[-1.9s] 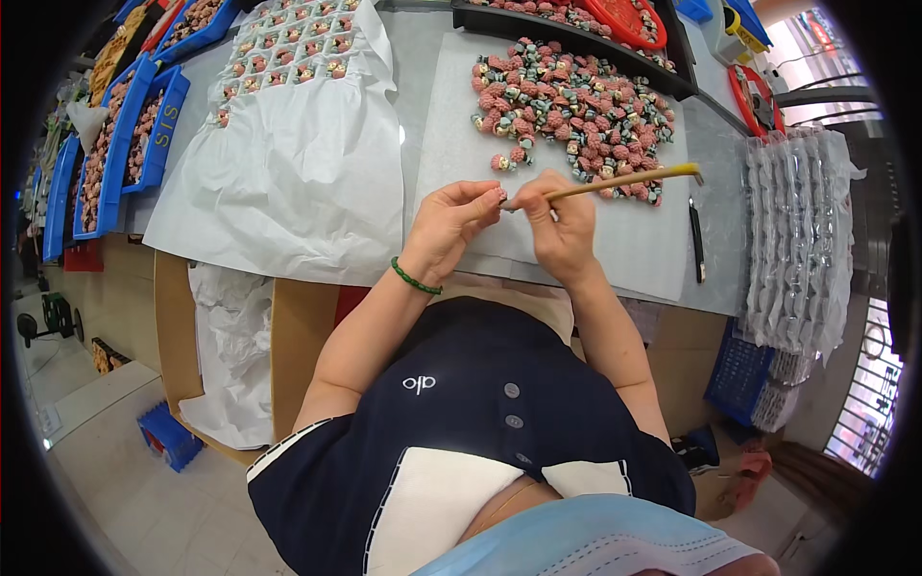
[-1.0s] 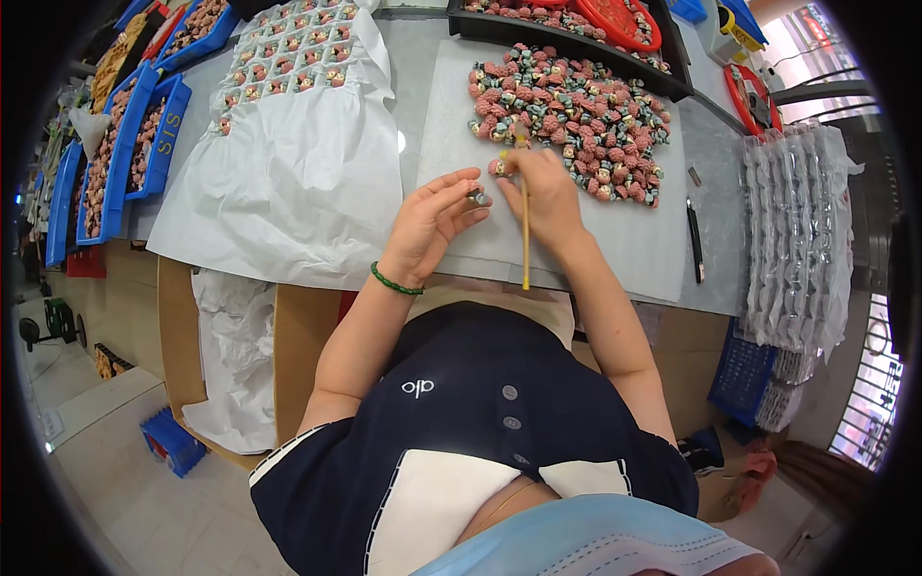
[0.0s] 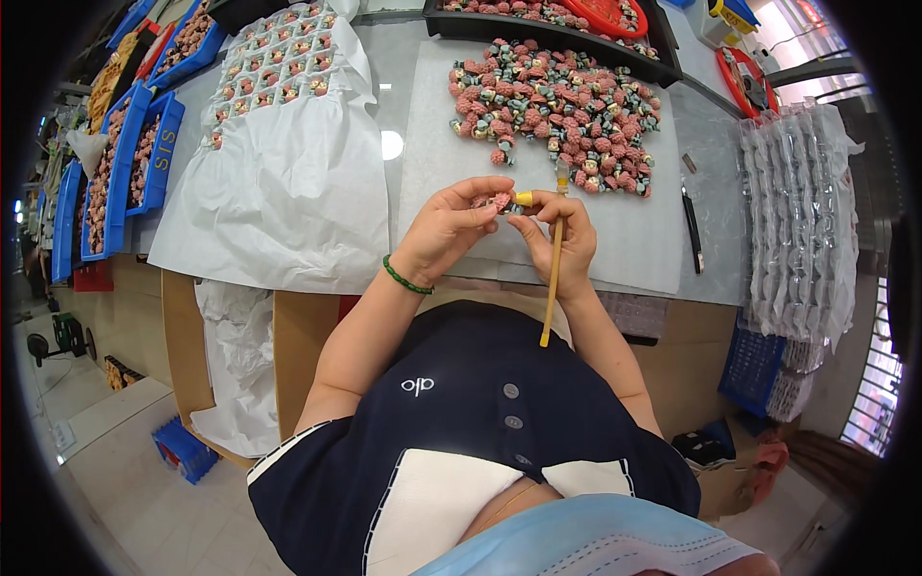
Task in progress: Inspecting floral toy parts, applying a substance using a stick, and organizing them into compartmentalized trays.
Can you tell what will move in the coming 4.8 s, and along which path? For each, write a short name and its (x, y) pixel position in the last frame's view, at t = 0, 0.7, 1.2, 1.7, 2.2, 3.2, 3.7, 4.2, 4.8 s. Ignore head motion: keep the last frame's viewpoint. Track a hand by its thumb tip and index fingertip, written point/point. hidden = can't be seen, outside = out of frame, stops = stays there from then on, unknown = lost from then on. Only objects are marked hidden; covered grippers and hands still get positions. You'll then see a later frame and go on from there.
wooden stick with yellow ends: (555, 259) (530, 254) (467, 267) (497, 240) (571, 250) (653, 272) (631, 265) (580, 205) (643, 216)
small pink floral toy: (503, 203) (486, 198) (260, 119) (247, 129) (239, 137) stops
small pink floral toy: (500, 157) (500, 157) (500, 157) (500, 157) (500, 157) (545, 210) (535, 202) (497, 188) (502, 187)
left hand: (494, 207)/(508, 184) (470, 218)/(475, 178) (226, 139)/(217, 120) (239, 121)/(221, 118) (441, 113)/(434, 92) (627, 214)/(629, 195) (599, 198)/(605, 188) (533, 180)/(546, 166) (512, 179)/(520, 168)
right hand: (514, 218)/(539, 213) (484, 207)/(506, 199) (432, 222)/(442, 217) (462, 206)/(472, 201) (541, 210)/(554, 205) (634, 227)/(643, 225) (608, 222)/(626, 222) (567, 172)/(580, 157) (593, 171)/(567, 170)

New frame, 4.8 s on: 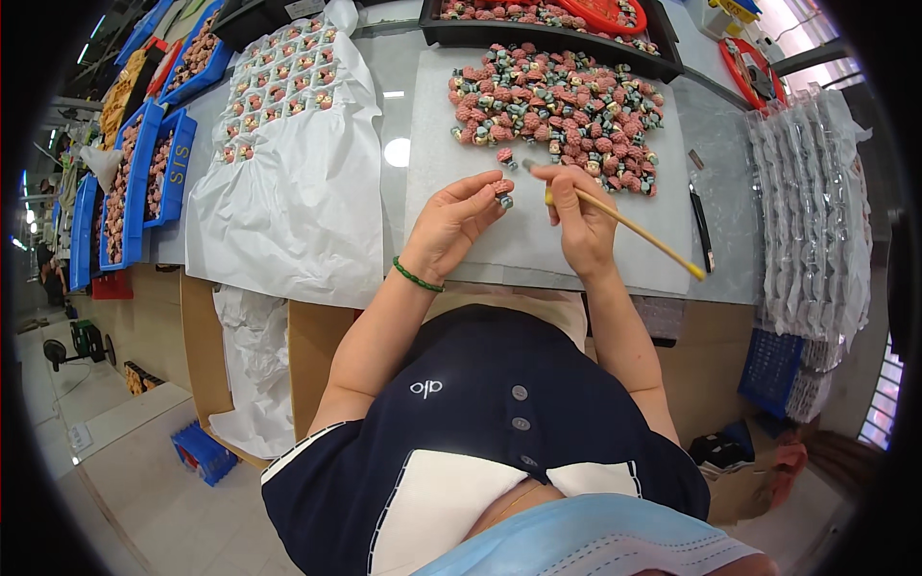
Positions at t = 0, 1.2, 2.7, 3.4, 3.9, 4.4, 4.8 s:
wooden stick with yellow ends: (617, 216) (614, 175) (661, 234) stops
small pink floral toy: (506, 157) (506, 157) (501, 187) (524, 204) (518, 205) (343, 137) (317, 138)
left hand: (489, 186)/(499, 175) (507, 207)/(517, 193) (477, 178)/(491, 172) (511, 203)/(523, 182) (511, 211)/(519, 179) (301, 158)/(284, 125) (254, 138)/(238, 129)
right hand: (563, 174)/(539, 174) (565, 180)/(548, 199) (503, 181)/(502, 178) (538, 222)/(551, 199) (522, 212)/(526, 198) (447, 219)/(444, 217) (459, 215)/(458, 211)

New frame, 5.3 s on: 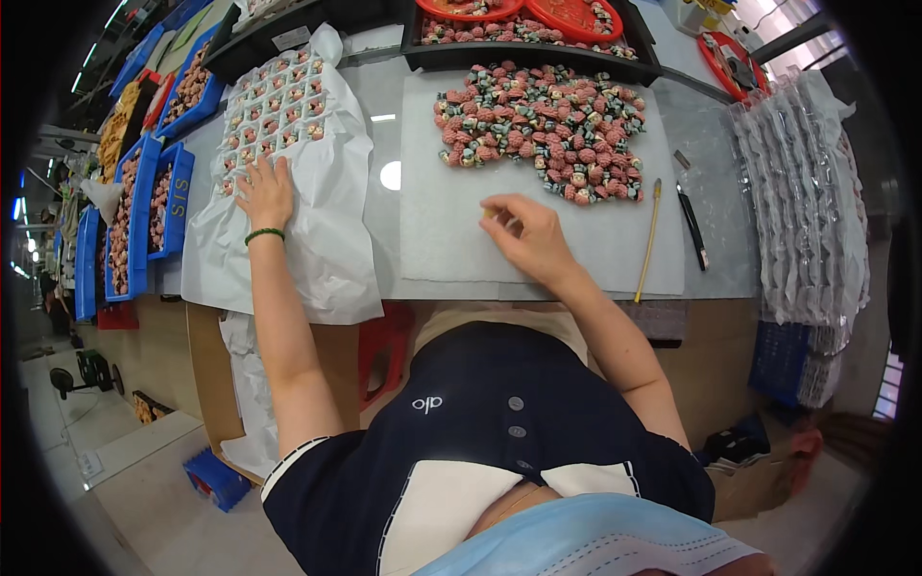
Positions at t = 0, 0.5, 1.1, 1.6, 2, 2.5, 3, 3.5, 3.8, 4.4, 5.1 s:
wooden stick with yellow ends: (650, 240) (650, 240) (650, 240) (650, 240) (650, 240) (650, 240) (650, 240) (650, 240) (650, 240) (650, 240) (670, 255)
small pink floral toy: (292, 170) (268, 174) stops
small pink floral toy: hidden hidden (504, 219) (465, 199) (468, 212) (467, 212) (455, 193) (490, 223) (495, 226) (499, 227) (533, 225)
left hand: (285, 163)/(258, 161) (481, 228)/(478, 204) (507, 231)/(505, 212) (471, 204)/(467, 188) (476, 218)/(472, 201) (460, 209)/(465, 197) (443, 191)/(452, 176) (477, 219)/(487, 213) (481, 223)/(495, 209) (489, 224)/(499, 209) (522, 224)/(529, 208)
right hand: (488, 225)/(488, 208) (518, 196)/(526, 169) (452, 86)/(460, 66) (441, 150)/(439, 130) (465, 168)/(451, 145) (511, 247)/(510, 234) (478, 247)/(477, 237) (499, 234)/(493, 224) (502, 236)/(506, 221) (515, 241)/(527, 219) (675, 209)/(680, 191)

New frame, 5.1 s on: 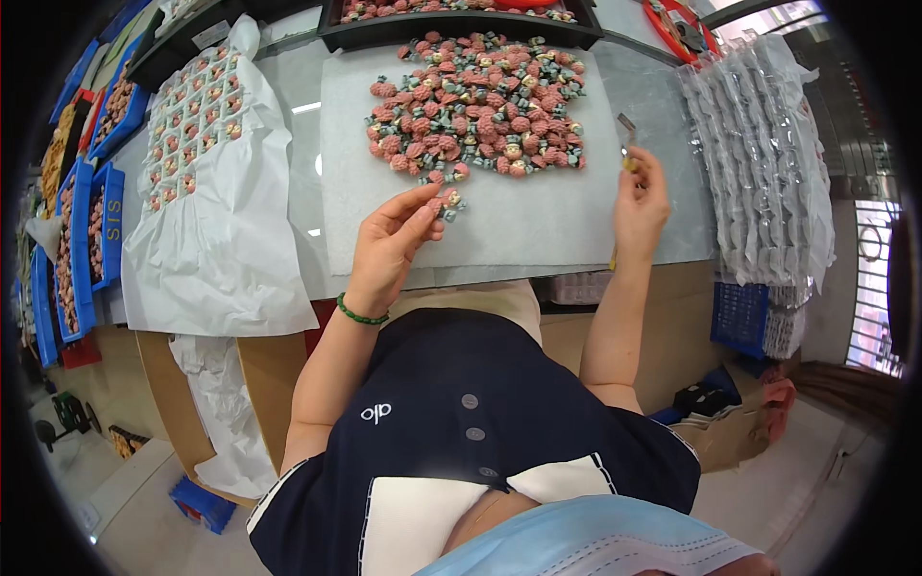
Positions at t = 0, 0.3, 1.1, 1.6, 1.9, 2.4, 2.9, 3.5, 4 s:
wooden stick with yellow ends: (618, 223) (575, 200) (519, 170) (483, 247) (473, 268) (485, 274) (483, 265) (503, 176) (487, 258)
small pink floral toy: (442, 209) (435, 207) (421, 219) (367, 199) hidden hidden hidden hidden hidden
small pink floral toy: (454, 199) (454, 199) (454, 199) (454, 199) (444, 211) (443, 219) (443, 214) (445, 223) (437, 219)
left hand: (427, 210)/(437, 189) (421, 211)/(434, 190) (409, 224)/(420, 202) (356, 195)/(373, 178) (401, 208)/(413, 201) (408, 218)/(424, 214) (404, 226)/(418, 205) (415, 229)/(427, 213) (402, 225)/(415, 207)
right hand: (621, 173)/(626, 152) (605, 177)/(613, 134) (454, 185)/(442, 202) (449, 212)/(465, 206) (431, 232)/(452, 225) (432, 236)/(450, 232) (433, 240)/(462, 227) (446, 200)/(437, 220) (445, 210)/(446, 198)

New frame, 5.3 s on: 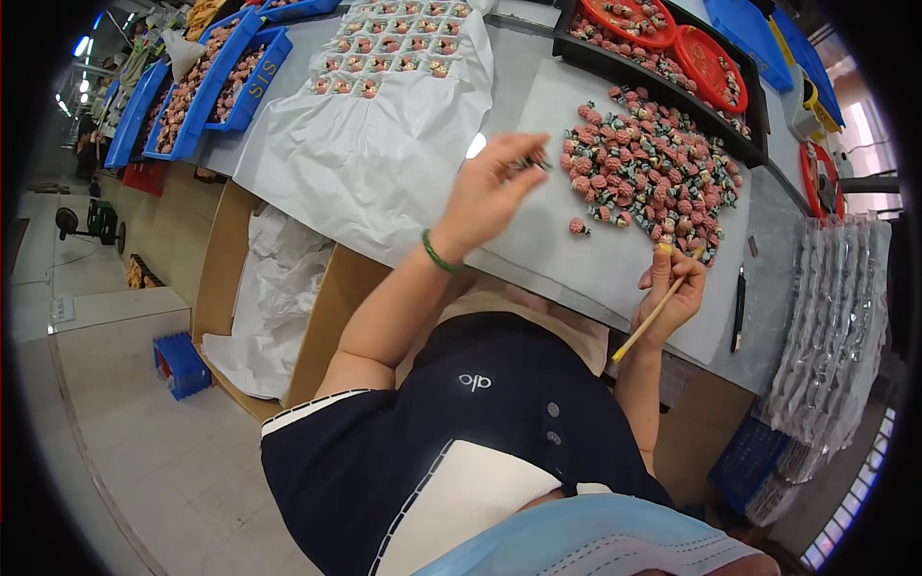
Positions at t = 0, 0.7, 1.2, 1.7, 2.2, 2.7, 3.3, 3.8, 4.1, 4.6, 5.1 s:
wooden stick with yellow ends: (658, 305) (658, 295) (649, 282) (645, 284) (674, 310) (660, 262) (659, 296) (657, 301) (657, 300) (653, 293) (604, 282)
small pink floral toy: (536, 160) hidden hidden (396, 95) stops
small pink floral toy: (578, 226) (578, 226) (578, 226) (606, 235) (619, 256) (597, 236) hidden hidden hidden hidden hidden
small pink floral toy: hidden hidden (615, 218) (615, 218) (615, 218) (615, 218) (626, 255) (621, 251) (624, 250) (613, 255) (518, 181)
left hand: (541, 177)/(548, 142) (434, 92)/(396, 72) (449, 100)/(419, 75) (624, 240)/(640, 225) (647, 253)/(649, 245) (627, 232)/(636, 224) (642, 244)/(650, 246) (639, 239)/(645, 239) (639, 247)/(646, 237) (624, 244)/(636, 223) (515, 193)/(520, 158)
right hand: (664, 252)/(676, 265) (654, 246)/(661, 250) (641, 251)/(655, 253) (638, 250)/(650, 255) (660, 272)/(671, 280) (657, 239)/(668, 232) (642, 264)/(666, 276) (647, 265)/(662, 277) (642, 268)/(664, 279) (632, 262)/(655, 270) (590, 240)/(602, 250)

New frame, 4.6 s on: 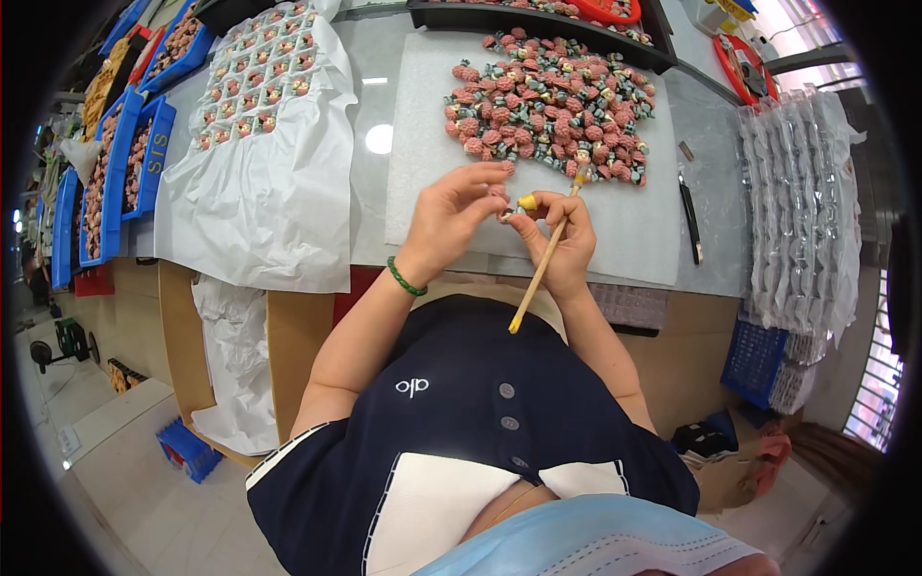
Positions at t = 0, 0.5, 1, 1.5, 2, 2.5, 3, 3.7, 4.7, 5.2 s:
wooden stick with yellow ends: (552, 246) (479, 256) (467, 256) (522, 241) (556, 253) (567, 252) (550, 236) (535, 224) (561, 245) (561, 246)
small pink floral toy: (506, 213) (359, 176) (250, 121) (275, 116) (303, 113) stops
small pink floral toy: hidden hidden hidden (471, 139) (496, 157) (531, 202) (518, 201) hidden hidden hidden
small pink floral toy: (504, 168) (504, 168) (504, 168) (504, 168) (504, 168) (504, 168) (504, 168) (507, 194) (516, 202) (518, 203)
left hand: (497, 202)/(507, 172) (336, 199)/(331, 158) (250, 127)/(241, 121) (327, 104)/(291, 87) (494, 162)/(492, 143) (516, 188)/(525, 186) (507, 189)/(518, 176) (488, 180)/(499, 177) (519, 190)/(527, 177) (513, 199)/(525, 182)
right hand: (514, 219)/(546, 220) (445, 215)/(467, 219) (436, 217)/(455, 223) (494, 205)/(515, 212) (527, 219)/(550, 223) (543, 217)/(563, 221) (523, 214)/(547, 225) (507, 210)/(532, 203) (533, 214)/(561, 220) (529, 221)/(559, 225)

